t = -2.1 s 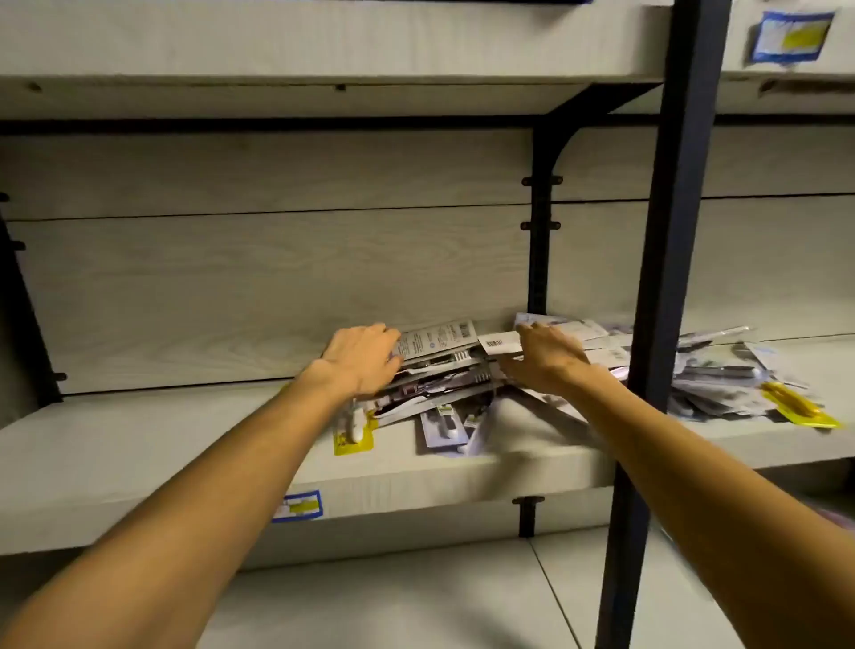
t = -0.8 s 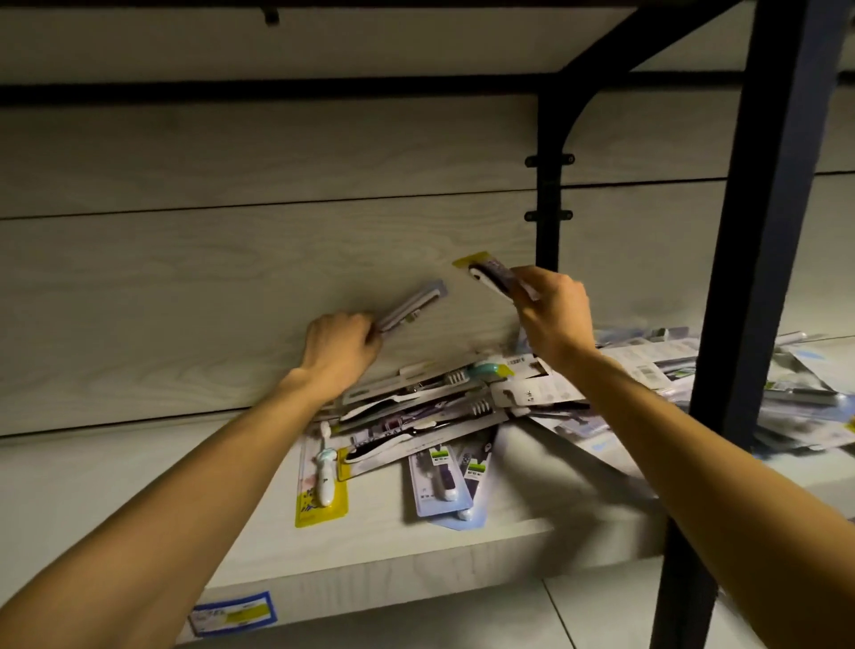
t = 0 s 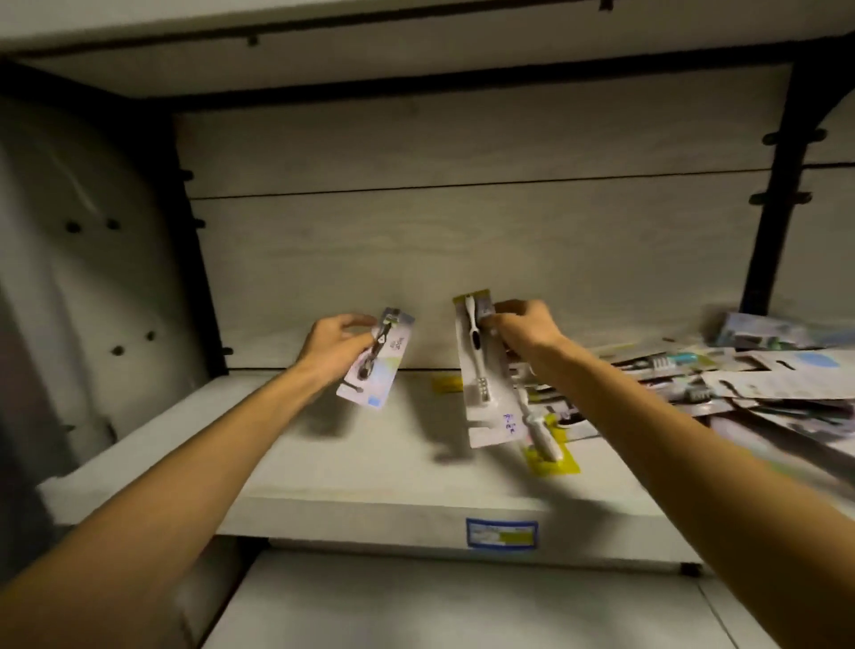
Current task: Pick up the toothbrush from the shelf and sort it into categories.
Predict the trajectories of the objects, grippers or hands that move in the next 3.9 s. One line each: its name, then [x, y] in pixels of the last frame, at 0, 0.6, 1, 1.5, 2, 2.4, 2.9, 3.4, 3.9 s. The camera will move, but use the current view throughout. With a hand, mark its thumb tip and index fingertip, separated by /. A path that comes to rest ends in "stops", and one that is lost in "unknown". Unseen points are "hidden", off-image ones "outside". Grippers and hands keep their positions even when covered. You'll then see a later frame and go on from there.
lilac pack with brown toothbrush: [377, 357] [239, 397] [247, 406] [411, 417] [474, 440] [465, 437] stops
white-and-black toothbrush pack: [482, 368] [292, 430] [276, 451] [261, 431] stops
yellow children's toothbrush pack: [448, 384] [448, 384] [448, 384] [448, 384] [448, 384] [448, 384] [467, 382] [448, 393] [398, 394]
white children's toothbrush on yellow card: [542, 435] [542, 435] [542, 435] [542, 435] [542, 435] [544, 414] [541, 410] [532, 402] [506, 398]
left hand: [375, 340]/[377, 327] [236, 379]/[246, 370] [255, 377]/[262, 374] [408, 377]/[420, 383] [469, 411]/[471, 406] [472, 387]/[466, 375] [470, 385]/[458, 379] [456, 394]/[452, 376] [424, 384]/[410, 392]
right hand: [486, 324]/[481, 325] [298, 401]/[323, 383] [266, 432]/[298, 405] [525, 394]/[528, 376] [520, 425]/[536, 407] [544, 422]/[558, 413] [550, 409]/[558, 416] [549, 406]/[561, 397] [534, 405]/[544, 404]

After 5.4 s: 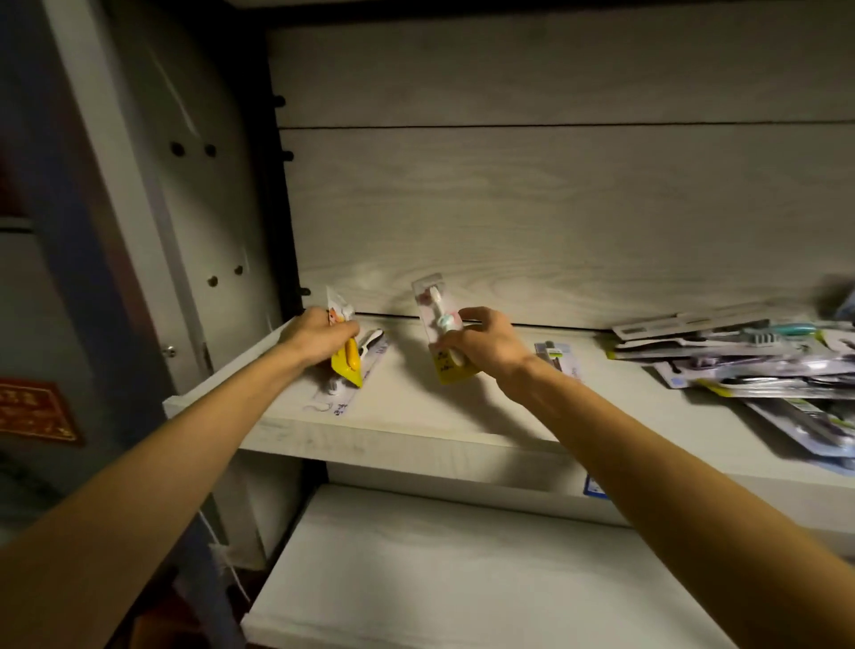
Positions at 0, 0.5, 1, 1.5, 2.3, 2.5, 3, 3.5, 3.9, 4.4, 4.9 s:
yellow children's toothbrush pack: [343, 345] [422, 350] [352, 346] [311, 375] [304, 370] stops
white children's toothbrush on yellow card: [444, 328] [476, 327] [429, 332] [348, 366] stops
Jing Pai pack with gray toothbrush: [688, 321] [688, 321] [688, 321] [688, 321] [688, 321] [688, 321] [688, 321] [689, 311] [664, 285] [576, 264] [444, 353]
Jing Pai pack with black toothbrush: hidden hidden hidden hidden hidden hidden [776, 386] [776, 386] [778, 385] [678, 315] [519, 329]
left hand: [357, 326]/[345, 343] [428, 339]/[432, 343] [361, 342]/[364, 345] [312, 345]/[308, 368] [548, 341]/[536, 326] [622, 342]/[608, 325] [669, 339]/[649, 329] [639, 314]/[639, 313] [622, 300]/[620, 298] [553, 292]/[556, 297] [424, 350]/[433, 346]
right hand: [435, 342]/[457, 317] [472, 348]/[493, 317] [413, 352]/[448, 313] [345, 358]/[366, 369] [626, 356]/[633, 327] [736, 363]/[744, 327] [852, 390]/[839, 374] [825, 390]/[818, 367] [830, 395]/[824, 353] [707, 338]/[720, 318] [533, 359]/[546, 362]

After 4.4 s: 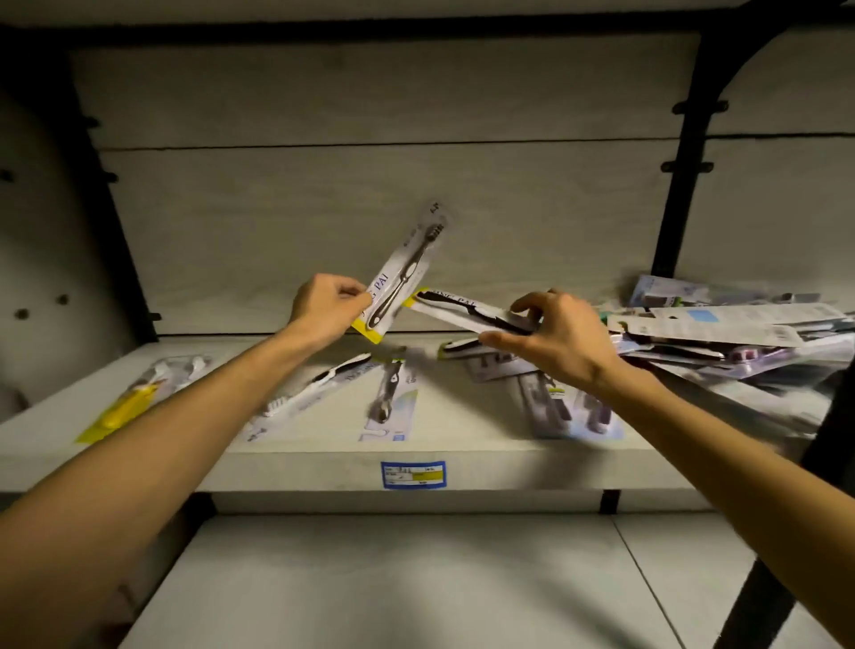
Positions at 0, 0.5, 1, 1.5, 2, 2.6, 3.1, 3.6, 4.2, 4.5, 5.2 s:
Jing Pai pack with gray toothbrush: [402, 272] [276, 369] [262, 395] [246, 404] [230, 414] stops
Jing Pai pack with black toothbrush: [474, 313] [338, 338] [309, 385] [299, 382] [289, 378] [289, 378] [289, 378] hidden hidden hidden hidden
Jing Pai pack with white-and-black toothbrush: [470, 348] [470, 348] [470, 348] [470, 348] [470, 348] [528, 316] [454, 308] [305, 353] [278, 378] stops
white children's toothbrush on yellow card: hidden hidden hidden hidden hidden [647, 313] [641, 260] [442, 332] [342, 338] [255, 344] [173, 393]
left hand: [370, 300]/[371, 305] [243, 368]/[252, 362] [231, 394]/[225, 397] [348, 355]/[348, 349] [485, 344]/[475, 329] [507, 332]/[488, 327] [467, 300]/[447, 292] [321, 340]/[310, 314] [285, 332]/[291, 327] [185, 340]/[190, 349] [159, 355]/[156, 339]
right hand: [482, 332]/[510, 313] [341, 366]/[352, 367] [291, 390]/[302, 383] [441, 360]/[429, 334] [650, 355]/[660, 314] [694, 334]/[674, 315] [645, 253]/[643, 249] [445, 333]/[441, 312] [341, 342]/[352, 305] [251, 346]/[257, 327] [160, 385]/[191, 356]

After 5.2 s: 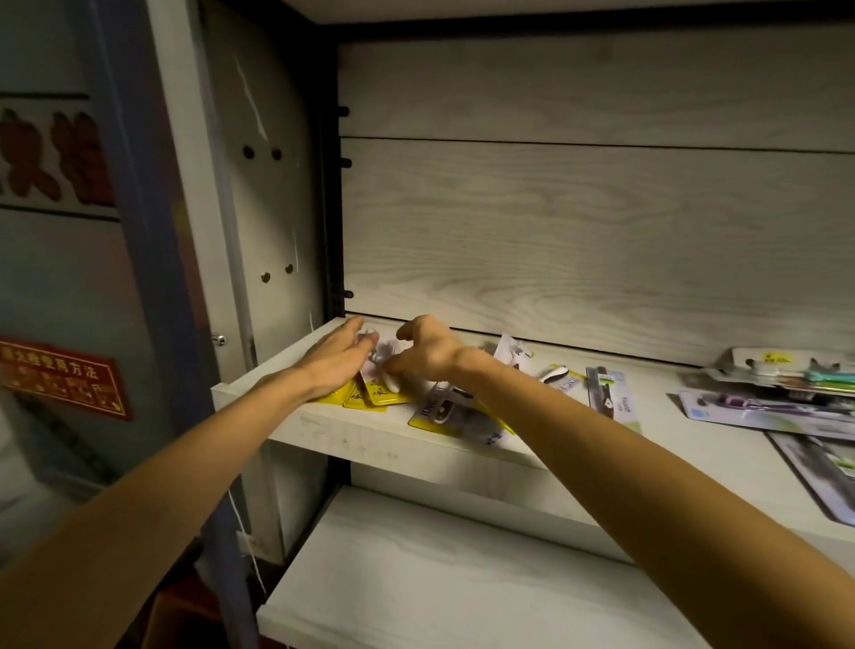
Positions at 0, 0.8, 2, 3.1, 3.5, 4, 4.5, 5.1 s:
lilac pack with purple toothbrush: [768, 412] [768, 412] [817, 426] [544, 326] [382, 313] [345, 320] [498, 317] [705, 367]
teal children's toothbrush on fox card: [818, 377] [818, 377] [819, 390] [649, 263] [450, 313] [408, 365] [413, 362] [418, 359]
left hand: [376, 332]/[367, 316] [651, 370]/[634, 345] [780, 429]/[738, 403] [508, 328]/[484, 341] [357, 308]/[357, 321] [333, 328]/[326, 361] [477, 323]/[458, 359] [687, 375]/[663, 382]
right hand: [383, 363]/[401, 339] [736, 383]/[745, 345] [833, 394]/[837, 402] [651, 314]/[669, 278] [461, 329]/[470, 328] [401, 340]/[434, 364] [580, 404]/[583, 371] [808, 457]/[833, 430]

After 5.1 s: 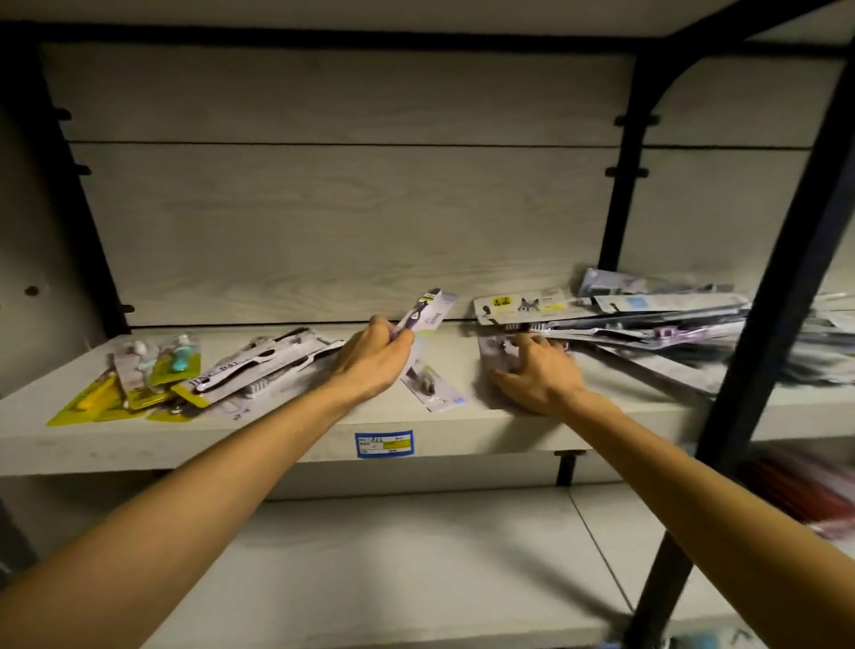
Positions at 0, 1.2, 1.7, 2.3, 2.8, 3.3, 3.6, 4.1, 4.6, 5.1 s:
lilac pack with purple toothbrush: [419, 318] [446, 316] [614, 274] outside outside outside outside outside stops
lilac pack with dark purple toothbrush: [501, 355] [549, 344] [817, 284] outside outside outside outside outside outside outside
left hand: [404, 327]/[395, 336] [466, 339]/[444, 331] [648, 364]/[629, 324] outside outside outside outside outside outside outside/[829, 283]
right hand: [490, 369]/[512, 347] [542, 350]/[545, 360] [776, 358]/[796, 300] outside outside outside outside outside outside/[851, 313] outside/[852, 331]

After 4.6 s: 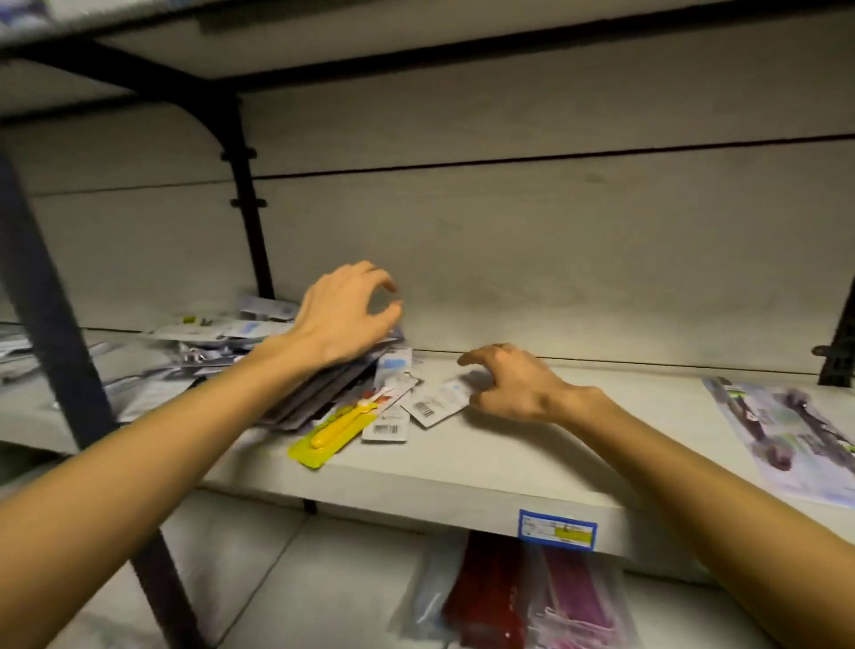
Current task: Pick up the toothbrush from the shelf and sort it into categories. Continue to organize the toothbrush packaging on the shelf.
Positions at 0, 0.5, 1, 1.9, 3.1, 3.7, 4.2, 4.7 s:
lilac pack with brown toothbrush: [444, 397] [444, 397] [491, 318] [639, 397] [643, 405] [554, 339] [126, 412] outside
lilac pack with dark green toothbrush: hidden [368, 336] [403, 286] [550, 418] [583, 439] [578, 447] [578, 447] hidden
left hand: [399, 305]/[391, 291] [370, 349]/[373, 320] [399, 282]/[410, 275] [522, 424]/[555, 426] [597, 397]/[586, 370] [414, 390]/[413, 359] outside/[3, 379] outside
right hand: [475, 396]/[461, 359] [475, 389]/[458, 380] [515, 337]/[514, 348] [628, 363]/[622, 357] [646, 389]/[650, 361] [555, 331]/[562, 293] [109, 411]/[123, 370] outside

